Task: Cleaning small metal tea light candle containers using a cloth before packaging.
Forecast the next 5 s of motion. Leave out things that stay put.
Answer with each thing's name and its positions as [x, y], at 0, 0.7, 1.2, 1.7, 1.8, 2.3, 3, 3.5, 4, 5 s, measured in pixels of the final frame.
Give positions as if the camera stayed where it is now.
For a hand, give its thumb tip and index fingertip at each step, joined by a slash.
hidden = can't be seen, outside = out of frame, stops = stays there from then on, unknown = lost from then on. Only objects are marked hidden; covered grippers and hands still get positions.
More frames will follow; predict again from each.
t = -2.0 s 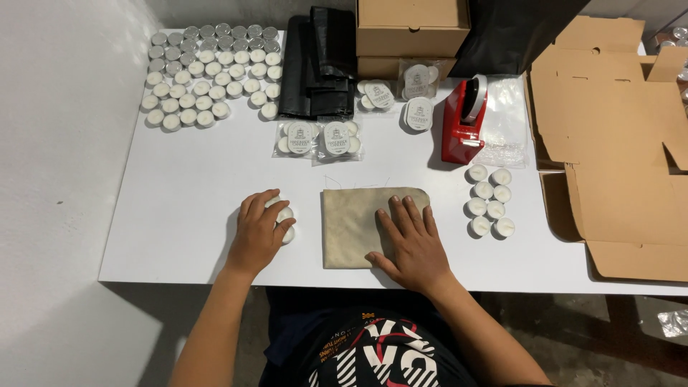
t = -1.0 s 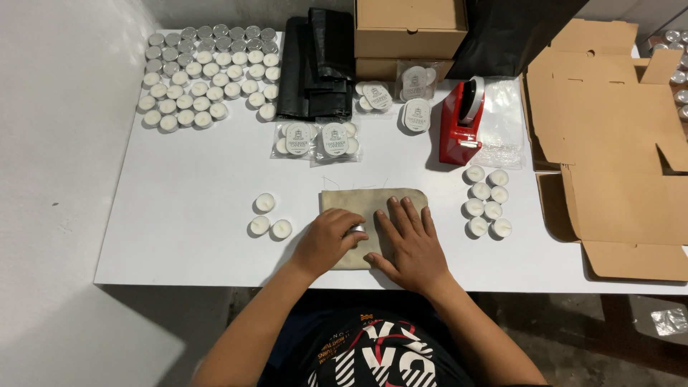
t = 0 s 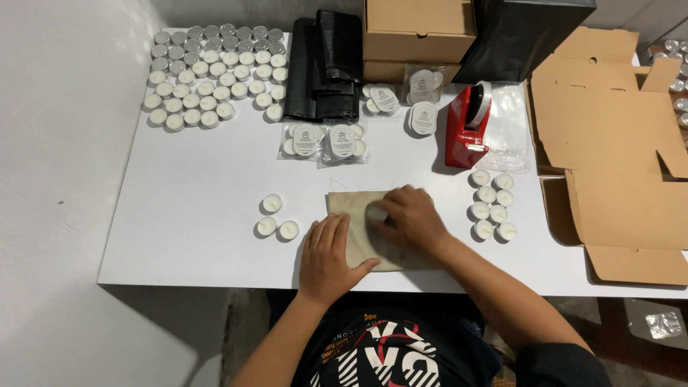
white tea light candle in metal cup: [376, 214] [368, 232] [378, 212] [374, 213] [362, 236] [375, 210] [375, 217] [376, 217] [374, 221] [372, 214]
right hand: [376, 224]/[376, 204] [364, 245]/[360, 224] [379, 224]/[377, 203] [375, 223]/[373, 202] [363, 249]/[355, 227] [375, 222]/[371, 202] [372, 227]/[369, 207] [372, 226]/[372, 208] [368, 232]/[368, 212] [374, 224]/[372, 204]

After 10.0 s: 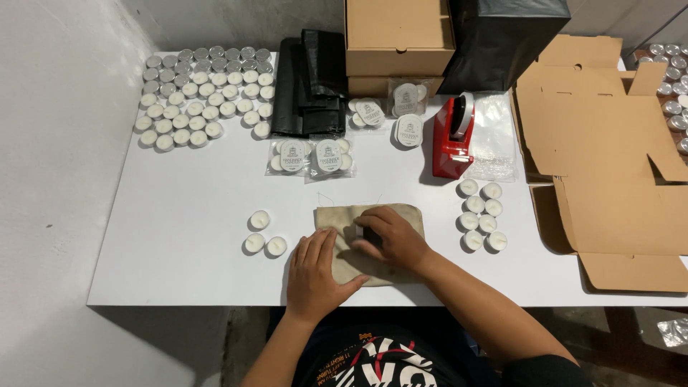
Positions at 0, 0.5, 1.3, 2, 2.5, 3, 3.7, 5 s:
white tea light candle in metal cup: [360, 231] [362, 230] [359, 247] [358, 240] [358, 245] [357, 241] [360, 238] [361, 235]
right hand: [355, 243]/[357, 220] [361, 232]/[360, 221] [356, 260]/[353, 239] [354, 249]/[351, 230] [353, 257]/[352, 237] [353, 253]/[351, 232] [353, 250]/[353, 228] [355, 246]/[355, 229]

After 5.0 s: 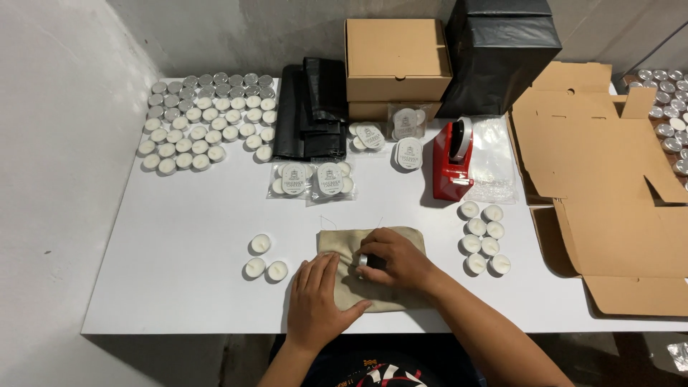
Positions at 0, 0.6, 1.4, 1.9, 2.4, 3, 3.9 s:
white tea light candle in metal cup: [363, 260] [361, 261] [363, 245] [359, 252] [359, 259] [361, 262] [360, 270]
right hand: [357, 271]/[357, 254] [356, 274]/[356, 253] [363, 250]/[358, 236] [356, 262]/[353, 242] [354, 268]/[356, 252] [357, 271]/[354, 253] [358, 283]/[355, 264]

